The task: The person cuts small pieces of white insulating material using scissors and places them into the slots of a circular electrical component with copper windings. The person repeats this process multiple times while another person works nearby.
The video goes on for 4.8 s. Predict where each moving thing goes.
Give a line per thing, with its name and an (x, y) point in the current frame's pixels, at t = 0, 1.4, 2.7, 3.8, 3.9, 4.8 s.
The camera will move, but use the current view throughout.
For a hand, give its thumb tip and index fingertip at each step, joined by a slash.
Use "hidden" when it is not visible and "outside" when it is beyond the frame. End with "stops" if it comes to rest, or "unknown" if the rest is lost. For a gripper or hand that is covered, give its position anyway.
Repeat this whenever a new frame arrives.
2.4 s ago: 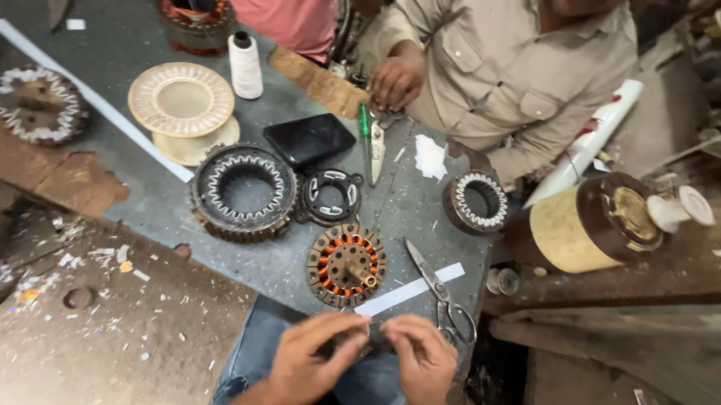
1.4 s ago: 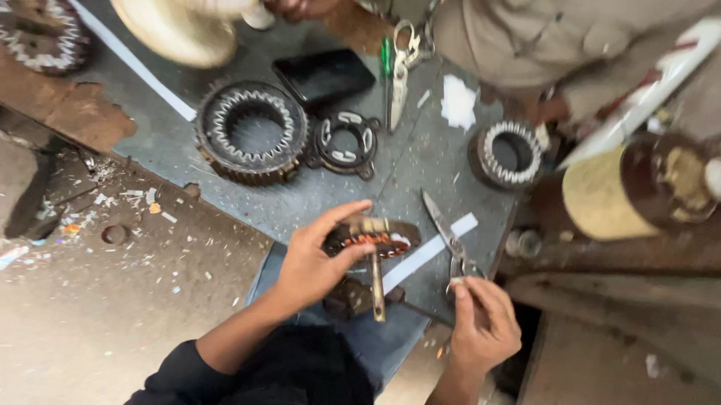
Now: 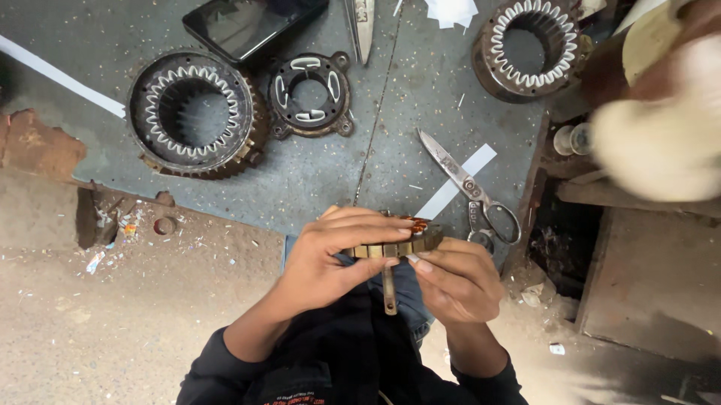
copper-wound stator with shaft: (389, 241) (391, 239) (390, 237) (404, 195) (413, 190) (386, 261)
left hand: (390, 267)/(403, 235) (392, 258)/(405, 225) (394, 259)/(404, 217) (411, 210)/(420, 180) (415, 210)/(423, 179) (391, 309)/(383, 245)
right hand: (409, 255)/(420, 259) (415, 263)/(410, 253) (420, 272)/(409, 252) unknown

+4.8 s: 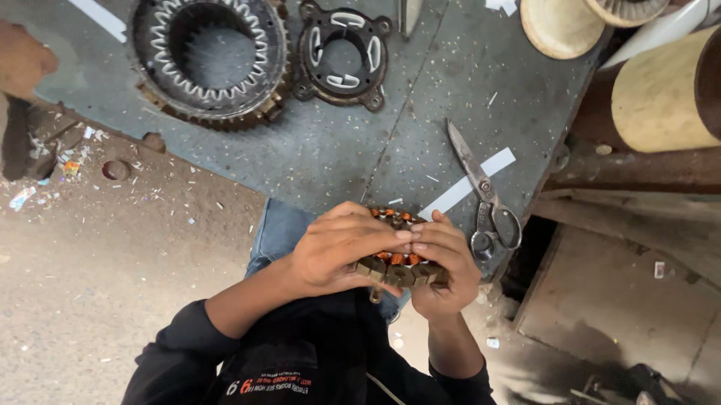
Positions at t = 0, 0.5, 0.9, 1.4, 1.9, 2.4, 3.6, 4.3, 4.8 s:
copper-wound stator with shaft: (394, 250) (393, 248) (394, 245) (404, 220) (401, 221) (393, 247) (391, 183) (374, 154) (374, 154)
dark steel scissors: (484, 188) (484, 188) (484, 188) (484, 188) (484, 188) (484, 188) (484, 188) (486, 192) (563, 248)
white insulating strip: (464, 187) (464, 187) (464, 187) (464, 187) (464, 187) (464, 187) (464, 187) (449, 203) (471, 190)
left hand: (395, 299)/(405, 234) (396, 298)/(404, 228) (400, 293)/(406, 219) (413, 254)/(421, 207) (410, 257)/(416, 205) (398, 284)/(397, 238) (395, 191)/(392, 154) (362, 267)/(383, 253) (389, 256)/(420, 240)
right hand: (400, 259)/(420, 244) (400, 259)/(417, 244) (405, 257)/(422, 239) (419, 226)/(431, 235) (423, 234)/(463, 225) (399, 279)/(429, 261) (423, 197)/(428, 189) (490, 238)/(501, 199) (519, 273)/(576, 245)

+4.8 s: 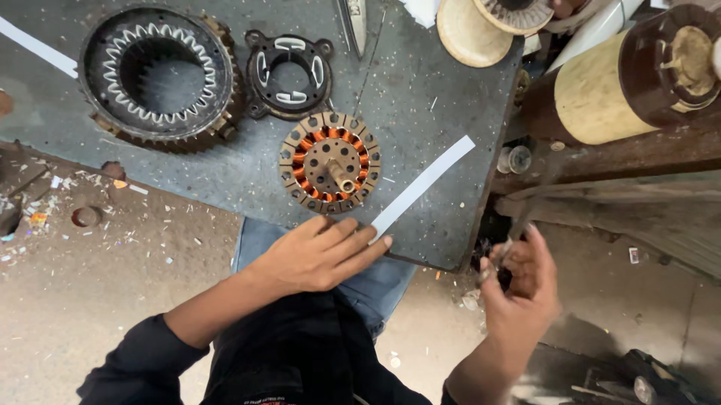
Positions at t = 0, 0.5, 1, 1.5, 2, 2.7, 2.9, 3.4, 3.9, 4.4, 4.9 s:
dark steel scissors: (516, 231) (419, 299) (378, 274) (381, 271) (378, 269) (377, 273) (380, 272) (381, 276) (459, 195) (430, 169) (430, 169)
white insulating strip: (422, 185) (434, 176) (426, 200) (420, 187) (414, 190) stops
small white insulation piece: hidden hidden hidden hidden (354, 218) (354, 223) (357, 225) (357, 229) (352, 237) (374, 241) (424, 230)
left hand: (355, 257)/(382, 237) (377, 225)/(381, 204) (368, 227)/(366, 199) (363, 228)/(362, 200) (356, 226)/(360, 192) (355, 232)/(353, 199) (357, 233)/(357, 201) (357, 236)/(357, 203) (346, 238)/(355, 223) (362, 245)/(365, 223) (313, 151)/(284, 113)
right hand: (482, 261)/(528, 227) (424, 302)/(416, 272) (371, 330)/(372, 249) (361, 308)/(374, 249) (363, 318)/(375, 247) (357, 302)/(371, 254) (359, 302)/(370, 259) (362, 300)/(372, 260) (433, 234)/(474, 183) (408, 239)/(412, 213) (428, 236)/(433, 229)

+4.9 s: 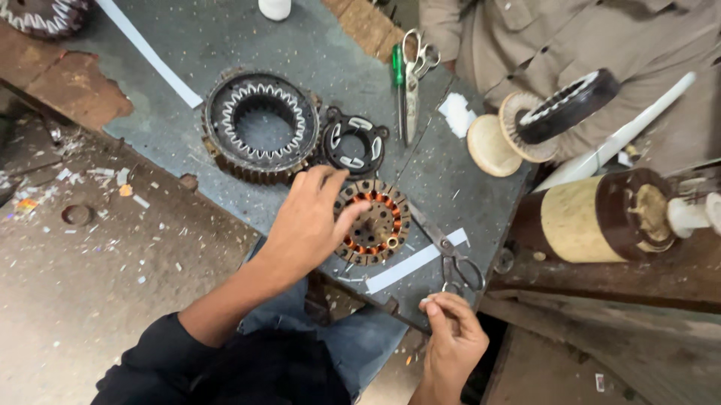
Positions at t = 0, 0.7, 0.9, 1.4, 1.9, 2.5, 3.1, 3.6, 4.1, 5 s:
copper-wound stator with shaft: (370, 222) (375, 276) (376, 277) (378, 279) (384, 282) (391, 282) (395, 285) (394, 288) (394, 286) (379, 303)
small white insulation piece: (428, 300) (412, 308) (396, 302) (396, 298) (404, 299) (410, 296) (413, 298) hidden hidden hidden
left hand: (360, 207)/(345, 172) (374, 297)/(388, 263) (376, 297)/(390, 262) (377, 302)/(395, 267) (391, 301)/(407, 273) (392, 298)/(409, 273) (394, 302)/(412, 273) (390, 307)/(412, 277) (391, 304)/(413, 273) (386, 338)/(397, 283)
right hand: (430, 306)/(437, 301) (411, 309)/(421, 314) (391, 306)/(395, 312) (397, 300)/(403, 303) (401, 301)/(411, 299) (402, 306)/(410, 296) (405, 312)/(410, 293) (411, 324)/(418, 302) (415, 320)/(420, 293) (386, 317)/(406, 308)

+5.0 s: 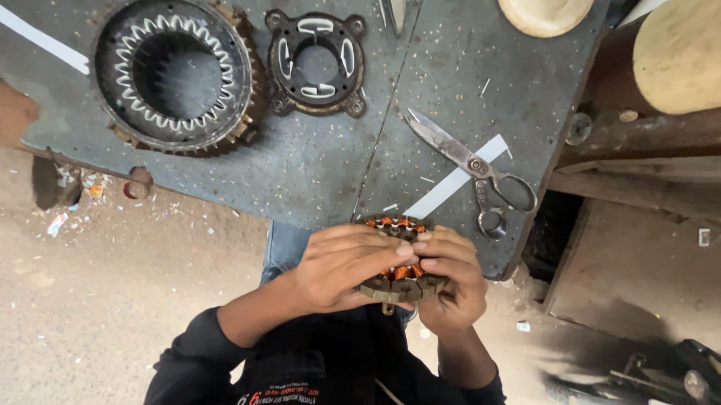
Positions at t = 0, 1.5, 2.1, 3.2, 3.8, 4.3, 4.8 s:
copper-wound stator with shaft: (397, 259) (401, 223) (380, 217) (359, 163) stops
dark steel scissors: (478, 168) (478, 168) (478, 168) (479, 168) (562, 277) (409, 292) (407, 266)
white insulating strip: (454, 180) (454, 180) (454, 180) (454, 180) (462, 191) (451, 206) (443, 215)
left hand: (405, 305)/(405, 246) (401, 248)/(390, 188) (385, 237)/(387, 203) (369, 259)/(386, 235) (388, 245)/(400, 224) (390, 233)/(394, 210) (391, 235)/(391, 207)
right hand: (407, 274)/(429, 260) (422, 229)/(438, 239) (411, 217)/(410, 227) (503, 218)/(495, 179) (518, 286)/(559, 249) (399, 336)/(402, 262) (389, 314)/(401, 239)

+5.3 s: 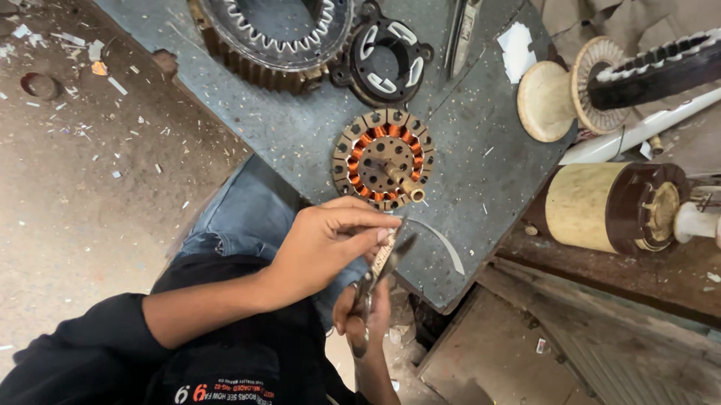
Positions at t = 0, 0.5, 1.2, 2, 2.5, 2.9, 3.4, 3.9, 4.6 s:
copper-wound stator with shaft: (383, 160) (383, 160) (383, 160) (383, 160) (384, 163) (390, 194) (386, 227) (383, 229) (382, 237)
dark steel scissors: (373, 278) (364, 273) (434, 274) (457, 228) stops
small white insulation piece: (390, 232) (384, 231) (368, 235) (396, 274) (419, 261) (438, 250) (409, 265) (397, 254) (409, 261)
left hand: (382, 236)/(395, 220) (382, 239)/(394, 207) (372, 244)/(388, 234) (387, 271)/(399, 257) (392, 148)/(377, 104) (391, 211)/(392, 167) (381, 250)/(403, 213) (378, 257)/(402, 218) (388, 257)/(411, 229)
right hand: (348, 316)/(368, 250) (326, 303)/(357, 256) (402, 295)/(431, 256) (401, 272)/(411, 262) (424, 260)/(427, 256) (439, 258)/(445, 256) (402, 268)/(416, 273) (399, 256)/(408, 259) (405, 257)/(421, 266)

